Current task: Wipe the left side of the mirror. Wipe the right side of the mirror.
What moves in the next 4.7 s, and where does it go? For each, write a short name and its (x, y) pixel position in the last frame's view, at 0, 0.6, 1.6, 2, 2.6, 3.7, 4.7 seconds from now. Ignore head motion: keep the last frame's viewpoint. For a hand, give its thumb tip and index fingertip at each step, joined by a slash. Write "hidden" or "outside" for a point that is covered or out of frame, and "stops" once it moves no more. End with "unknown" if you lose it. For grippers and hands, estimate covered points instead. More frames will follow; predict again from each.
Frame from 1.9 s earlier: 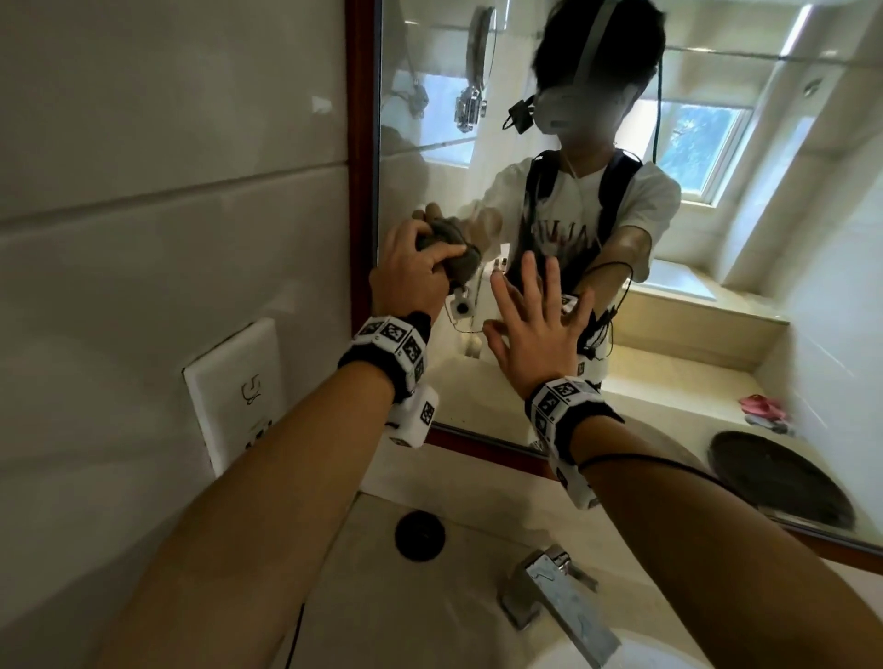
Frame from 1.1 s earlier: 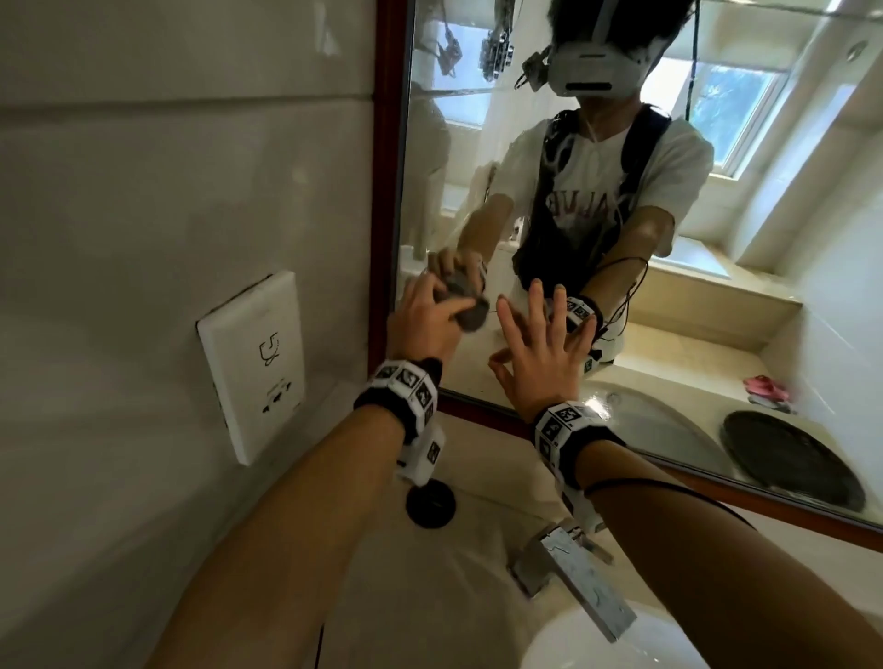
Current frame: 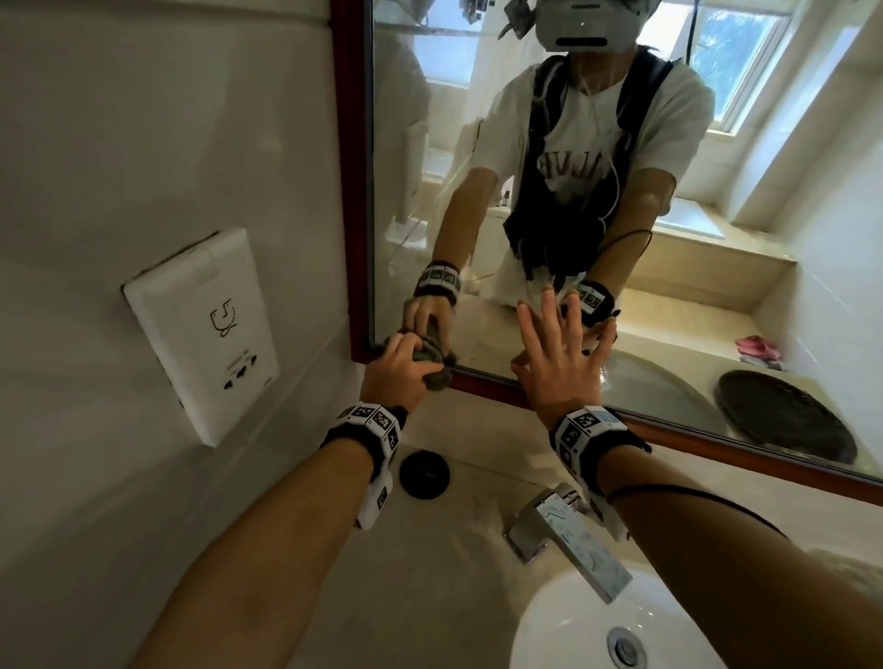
gray-green rag: (430, 364) (437, 362) (594, 411) (647, 427) (720, 452) (873, 424) outside
left hand: (436, 378)/(435, 378) (430, 365)/(437, 365) (597, 416)/(595, 414) (643, 434)/(649, 431) (695, 465)/(712, 429) (728, 422)/(743, 349) (796, 439)/(820, 368)
right hand: (516, 365)/(527, 304) (529, 374)/(526, 311) (679, 479)/(685, 408) (695, 484)/(716, 423) (721, 480)/(734, 443) outside outside

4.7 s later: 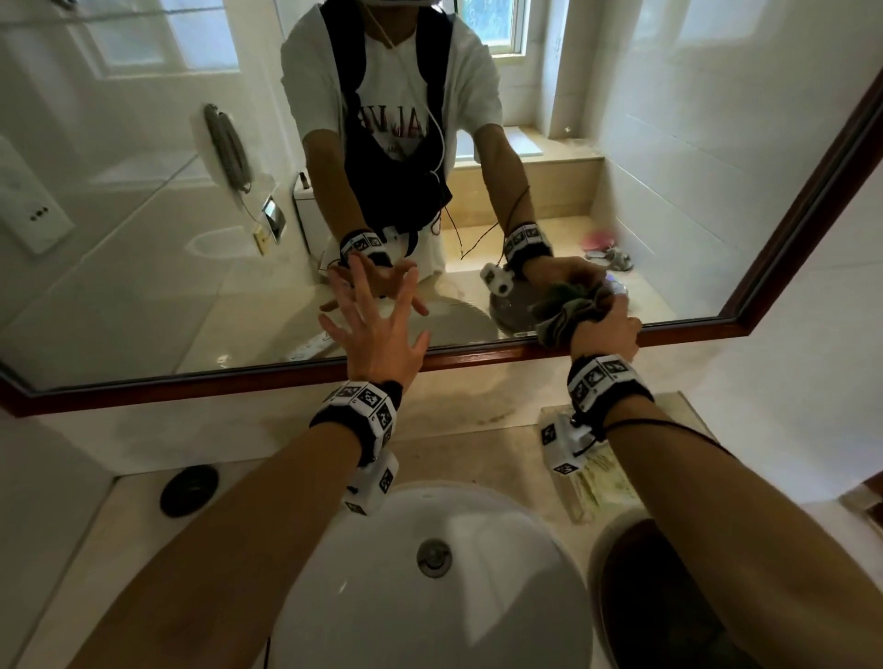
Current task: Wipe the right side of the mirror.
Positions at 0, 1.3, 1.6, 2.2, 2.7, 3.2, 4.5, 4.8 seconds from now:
gray-green rag: (575, 316) (563, 341) (705, 300) (622, 263) (756, 189) (703, 193) outside outside
left hand: (431, 332)/(408, 266) (515, 334)/(490, 262) (550, 341)/(530, 270) (558, 299)/(541, 226) (564, 278)/(551, 204) (532, 274)/(529, 194) (604, 197)/(598, 109) (604, 196)/(598, 109)
right hand: (594, 318)/(608, 301) (587, 341)/(584, 329) (728, 306)/(732, 286) (624, 264)/(638, 235) (728, 181)/(758, 154) (650, 200)/(683, 149) outside outside

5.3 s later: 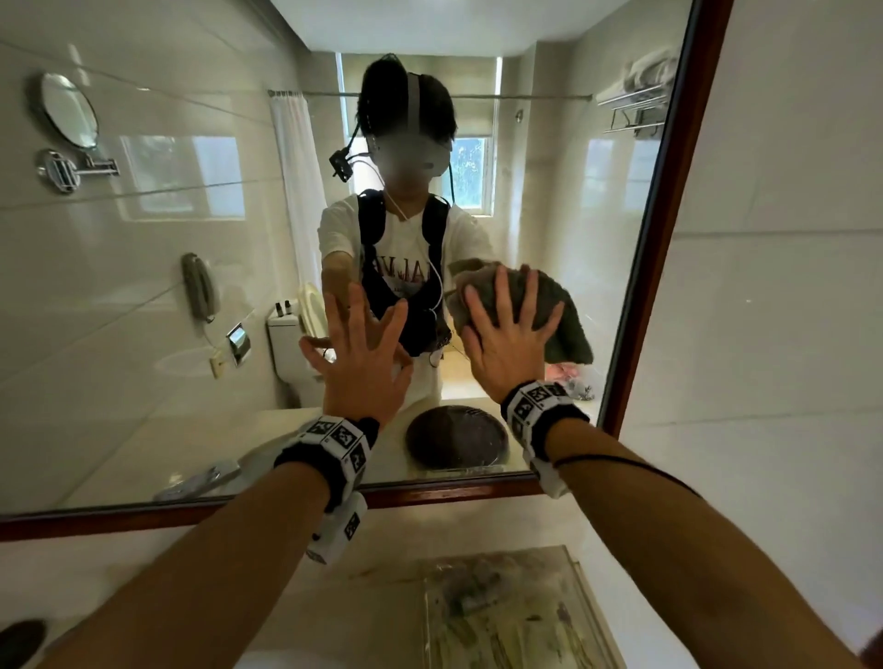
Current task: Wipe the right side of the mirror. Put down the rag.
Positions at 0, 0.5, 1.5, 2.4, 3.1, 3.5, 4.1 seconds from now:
gray-green rag: (521, 314) (513, 352) (520, 476) (408, 486) (326, 651) outside outside
left hand: (415, 363)/(396, 301) (412, 364)/(399, 302) (414, 362)/(399, 302) (375, 482)/(370, 420) (319, 661)/(325, 559) outside/(344, 668) outside
right hand: (464, 325)/(470, 283) (464, 376)/(461, 336) (494, 509)/(475, 469) (407, 516)/(391, 479) (356, 617)/(329, 595) outside outside

